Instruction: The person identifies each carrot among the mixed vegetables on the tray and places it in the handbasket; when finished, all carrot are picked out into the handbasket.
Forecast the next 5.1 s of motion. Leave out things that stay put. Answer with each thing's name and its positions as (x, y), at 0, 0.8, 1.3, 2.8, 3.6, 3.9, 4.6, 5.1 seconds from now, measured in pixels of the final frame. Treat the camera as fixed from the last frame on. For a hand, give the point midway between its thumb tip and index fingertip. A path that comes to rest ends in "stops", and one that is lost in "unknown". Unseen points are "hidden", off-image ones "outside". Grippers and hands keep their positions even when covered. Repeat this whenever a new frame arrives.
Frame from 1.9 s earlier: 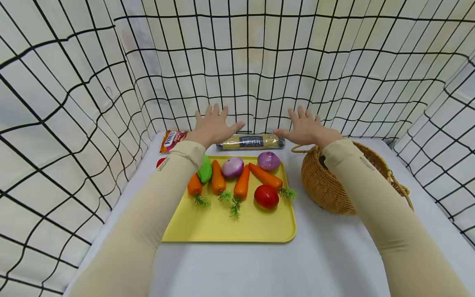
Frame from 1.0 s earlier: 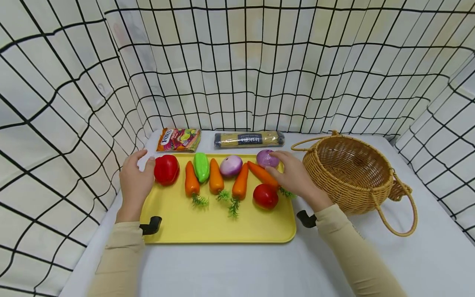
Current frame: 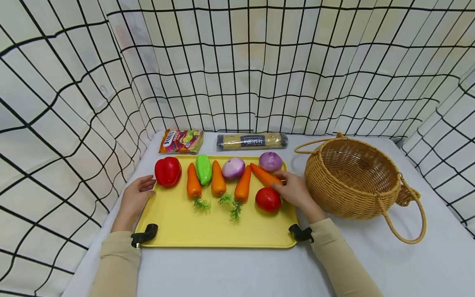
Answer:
orange carrot with green leaves: (266, 177) (269, 175) (272, 163) (359, 163) (345, 171) (344, 171) (343, 171) (344, 179)
right hand: (263, 179) (267, 176) (271, 166) (358, 161) (333, 167) (332, 170) (333, 167) (333, 165)

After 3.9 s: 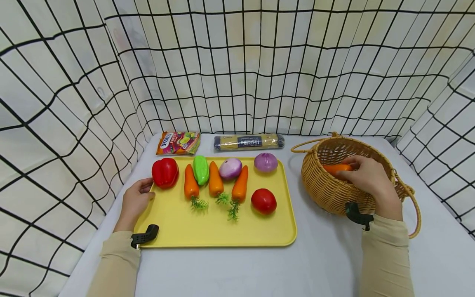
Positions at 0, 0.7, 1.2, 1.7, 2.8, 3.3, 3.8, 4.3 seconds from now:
right hand: (328, 168) (328, 165) (329, 163) (325, 157) (240, 186) (226, 196) stops

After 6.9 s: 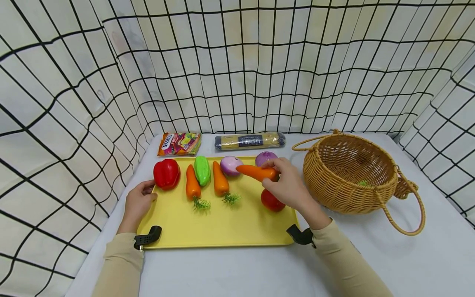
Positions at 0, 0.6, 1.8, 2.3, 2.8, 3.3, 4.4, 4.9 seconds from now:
orange carrot with green leaves: (258, 173) (278, 157) (352, 142) (358, 151) (345, 158) (340, 164) (342, 168) (348, 178)
right hand: (255, 174) (278, 154) (356, 137) (363, 145) (339, 150) (329, 157) (331, 159) (334, 155)

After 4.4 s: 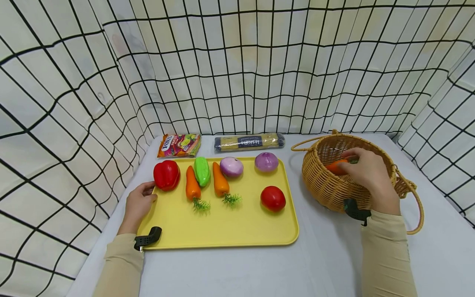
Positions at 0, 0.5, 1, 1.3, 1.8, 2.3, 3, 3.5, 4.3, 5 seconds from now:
orange carrot with green leaves: (338, 167) (347, 178) stops
right hand: (329, 159) (332, 155) (332, 149) (323, 143) (276, 156) (241, 177) (212, 179) (211, 180) (206, 183) (206, 186)

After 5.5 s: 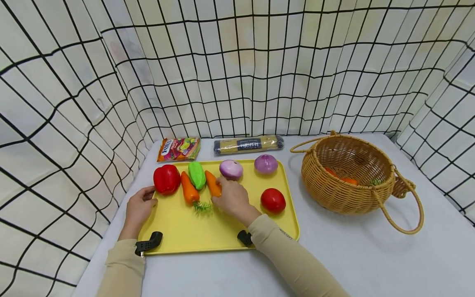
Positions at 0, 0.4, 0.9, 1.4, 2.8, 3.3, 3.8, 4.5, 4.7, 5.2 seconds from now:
orange carrot with green leaves: (213, 184) (217, 182) (219, 178) (224, 170) (282, 140) (290, 140) (310, 131) (323, 133) (326, 133) (333, 130)
right hand: (207, 188) (213, 187) (217, 182) (223, 176) (282, 145) (292, 142) (311, 135) (326, 134) (327, 136) (335, 130)

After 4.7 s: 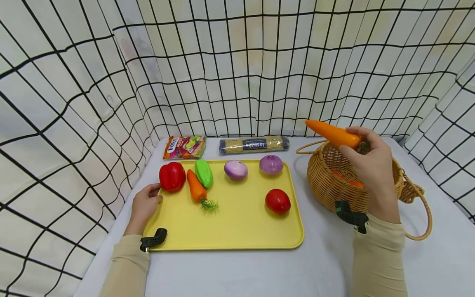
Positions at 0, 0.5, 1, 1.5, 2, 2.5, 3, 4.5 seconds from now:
orange carrot with green leaves: (334, 134) (341, 132) (352, 136) (364, 152) (357, 162) (348, 168) (342, 172) (343, 175)
right hand: (335, 138) (344, 132) (355, 136) (369, 146) (355, 157) (339, 163) (331, 168) (270, 165)

